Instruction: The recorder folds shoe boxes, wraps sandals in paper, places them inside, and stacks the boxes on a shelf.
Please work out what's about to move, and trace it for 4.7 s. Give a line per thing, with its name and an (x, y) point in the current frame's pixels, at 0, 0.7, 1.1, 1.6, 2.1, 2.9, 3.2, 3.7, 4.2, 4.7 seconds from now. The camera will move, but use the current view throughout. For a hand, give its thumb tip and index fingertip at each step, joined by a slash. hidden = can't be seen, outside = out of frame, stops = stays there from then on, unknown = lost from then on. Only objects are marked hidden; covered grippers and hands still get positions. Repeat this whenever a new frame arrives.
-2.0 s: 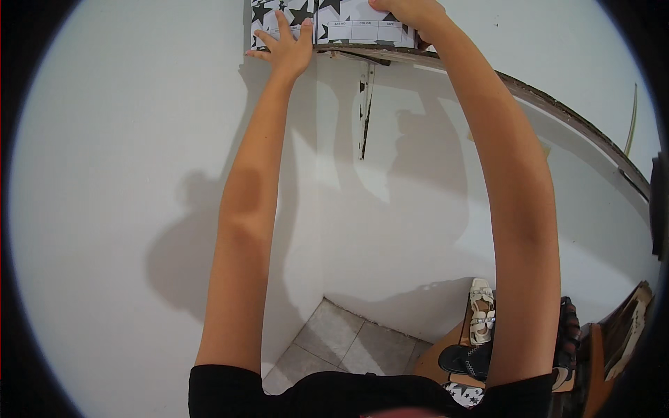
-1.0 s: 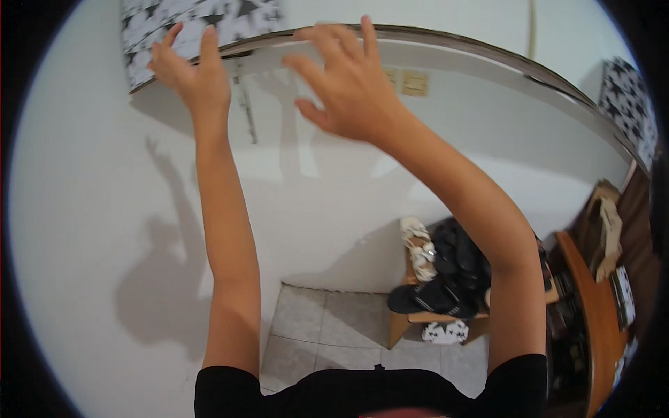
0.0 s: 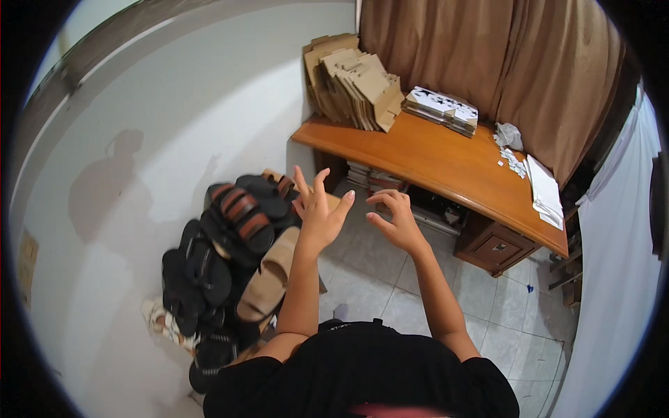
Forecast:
foldable star-patterned shoe box: (443, 106) (443, 106) (443, 106) (442, 105) (440, 110) (449, 112) (465, 123) (477, 126) (476, 135) (468, 144)
left hand: (351, 194)/(325, 170) (430, 154)/(416, 148) (439, 145)/(426, 143) (438, 133)/(429, 126) (432, 125)/(434, 115) (447, 115)/(446, 116) (463, 126)/(461, 125) (467, 100)/(466, 102) (446, 127)/(439, 119) (435, 140)/(431, 145)
right hand: (369, 218)/(370, 203) (442, 162)/(443, 162) (449, 142)/(450, 142) (446, 129)/(453, 124) (456, 135)/(457, 126) (481, 131)/(492, 128) (480, 134)/(478, 143) (492, 146)/(495, 144) (496, 122)/(493, 113) (484, 130)/(483, 121)

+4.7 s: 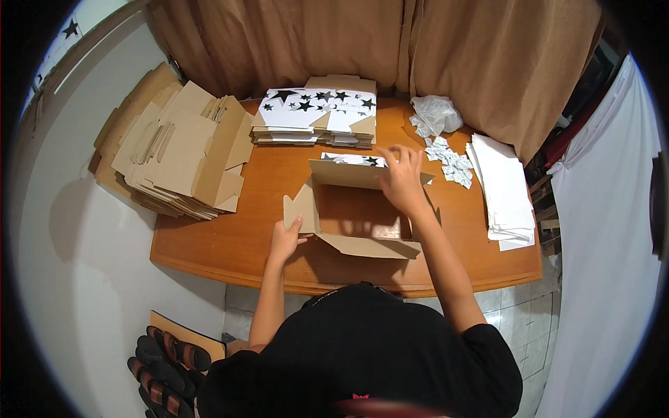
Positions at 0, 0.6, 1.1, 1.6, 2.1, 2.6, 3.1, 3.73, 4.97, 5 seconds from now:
foldable star-patterned shoe box: (361, 204) (364, 204) (370, 208) (371, 214) (371, 217) (370, 216) (368, 215) stops
left hand: (300, 216)/(302, 217) (326, 220)/(299, 194) (336, 236)/(310, 197) (337, 236)/(323, 194) (354, 256)/(346, 203) (355, 259)/(349, 203) (343, 241)/(331, 207) (349, 234)/(347, 219) (341, 213)/(324, 194) (341, 214)/(324, 194)
right hand: (385, 172)/(381, 155) (412, 204)/(419, 189) (425, 204)/(433, 186) (410, 221)/(420, 201) (447, 219)/(462, 213) (405, 224)/(420, 209) (398, 223)/(425, 201) (393, 216)/(416, 187) (399, 212)/(415, 190) (399, 212)/(415, 190)

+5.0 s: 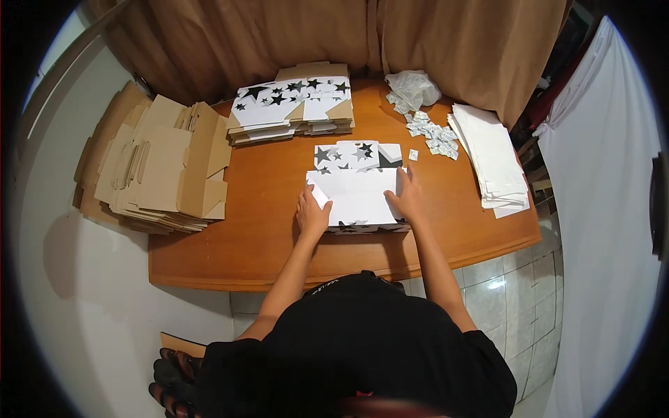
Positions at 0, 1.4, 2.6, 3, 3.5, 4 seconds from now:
foldable star-patterned shoe box: (356, 196) (333, 174) (367, 183) (364, 185) stops
left hand: (329, 203)/(310, 185) (328, 194)/(270, 187) (323, 211)/(313, 194) (327, 214)/(319, 202) (426, 206)/(424, 188) (465, 202)/(464, 184)
right hand: (387, 192)/(401, 168) (386, 182)/(400, 165) (398, 170)/(412, 148) (389, 171)/(397, 151) (452, 185)/(462, 177) (482, 188)/(486, 180)

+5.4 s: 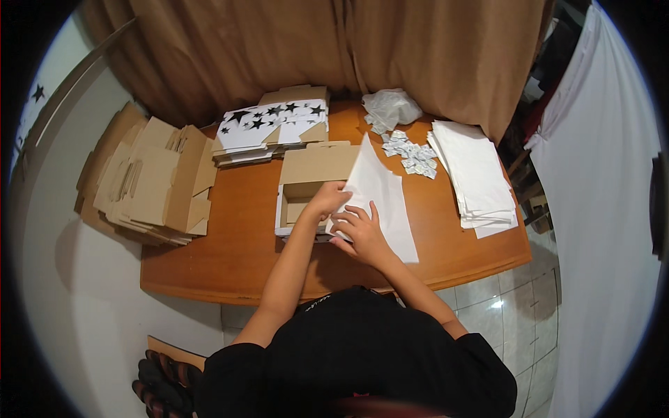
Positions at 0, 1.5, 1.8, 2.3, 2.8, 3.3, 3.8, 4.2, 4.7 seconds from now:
foldable star-patterned shoe box: (314, 201) (314, 201) (314, 201) (314, 201) (316, 210) (289, 217) (277, 221) stops
white wrapping paper sheet: (376, 204) (326, 186) (327, 186) (327, 187) (294, 195) stops
left hand: (351, 195)/(354, 193) (345, 222)/(343, 221) (346, 221)/(340, 225) (351, 222)/(332, 227) (328, 247)/(326, 241) (272, 283)/(263, 269) (205, 370)/(196, 366) (203, 417)/outside outside
right hand: (339, 236)/(338, 229) (343, 189)/(345, 169) (343, 188)/(345, 169) (347, 187)/(347, 165) (349, 197)/(362, 174) (319, 198)/(324, 183) (205, 361)/(198, 359) (210, 403)/(205, 403) outside

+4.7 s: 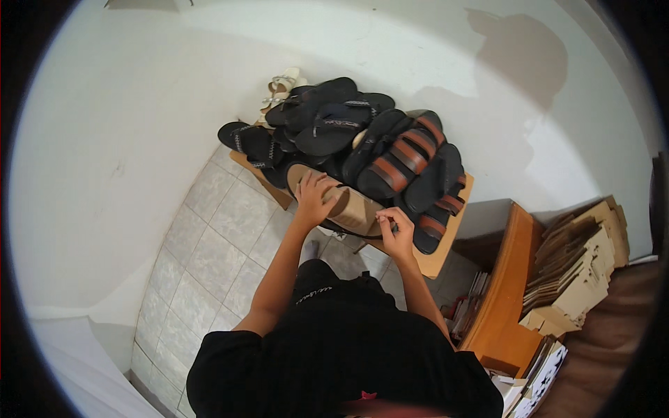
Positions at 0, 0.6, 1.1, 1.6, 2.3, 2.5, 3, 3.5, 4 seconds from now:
foldable star-patterned shoe box: (509, 395) (509, 395) (509, 395) (509, 395) (509, 395) (509, 395) (509, 395) (509, 395) (486, 405)
pair of cream sandals with jeweled straps: (281, 91) (281, 91) (288, 98) (251, 77) (335, 135) (387, 205) (471, 366) (489, 408) (487, 417)
left hand: (336, 198)/(334, 182) (268, 111)/(265, 111) (281, 105)/(283, 114) (244, 90)/(247, 94) (301, 143)/(321, 125) (354, 193)/(379, 181) (473, 332)/(476, 334) (507, 376)/(503, 375) (481, 383)/(492, 383)
right hand: (383, 215)/(380, 212) (281, 132)/(282, 113) (287, 134)/(279, 117) (287, 136)/(284, 119) (389, 116)/(401, 103) (449, 213)/(460, 200) (473, 395)/(484, 392) outside outside

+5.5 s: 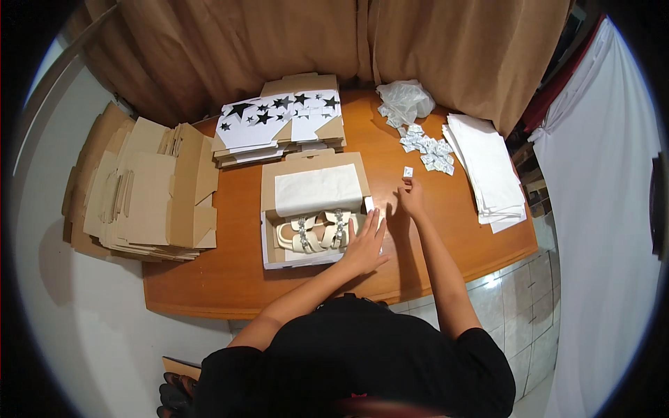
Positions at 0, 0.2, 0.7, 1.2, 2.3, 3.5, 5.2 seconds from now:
white wrapping paper sheet: (318, 192) (318, 192) (318, 192) (317, 191) (322, 197) (321, 230) (320, 232)
left hand: (388, 258)/(385, 220) (387, 260)/(386, 221) (337, 220)/(329, 201) (298, 203)/(284, 190) (291, 199)/(283, 186) (282, 241)/(278, 223) (317, 271)/(316, 258)
right hand: (399, 186)/(403, 178) (404, 180)/(410, 168) (404, 187)/(403, 181) (359, 200)/(349, 186) (363, 195)/(366, 192) (371, 227)/(370, 210) (379, 181)/(388, 171)

